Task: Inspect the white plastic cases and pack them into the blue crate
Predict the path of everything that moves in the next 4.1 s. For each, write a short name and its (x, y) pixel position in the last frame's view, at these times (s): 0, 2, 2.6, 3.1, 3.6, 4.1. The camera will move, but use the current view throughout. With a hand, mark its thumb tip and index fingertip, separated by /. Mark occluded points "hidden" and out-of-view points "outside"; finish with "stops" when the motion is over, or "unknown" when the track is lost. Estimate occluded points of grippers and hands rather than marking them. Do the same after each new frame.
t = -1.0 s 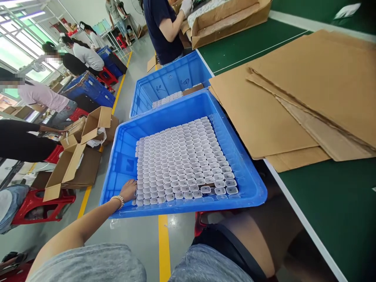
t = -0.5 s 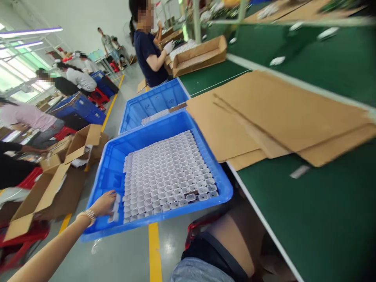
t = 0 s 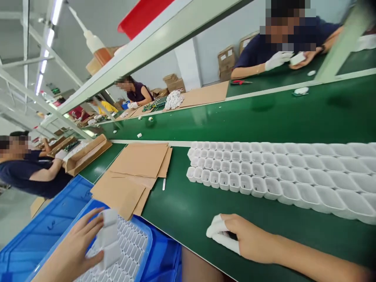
bunch of white plastic cases: (110, 237) hidden hidden (184, 177) stops
bunch of white plastic cases: hidden outside outside (94, 234) (177, 157) (184, 155)
left hand: (100, 250)/(110, 230) outside outside (88, 244)/(91, 217) (174, 160)/(186, 138) (184, 155)/(200, 136)

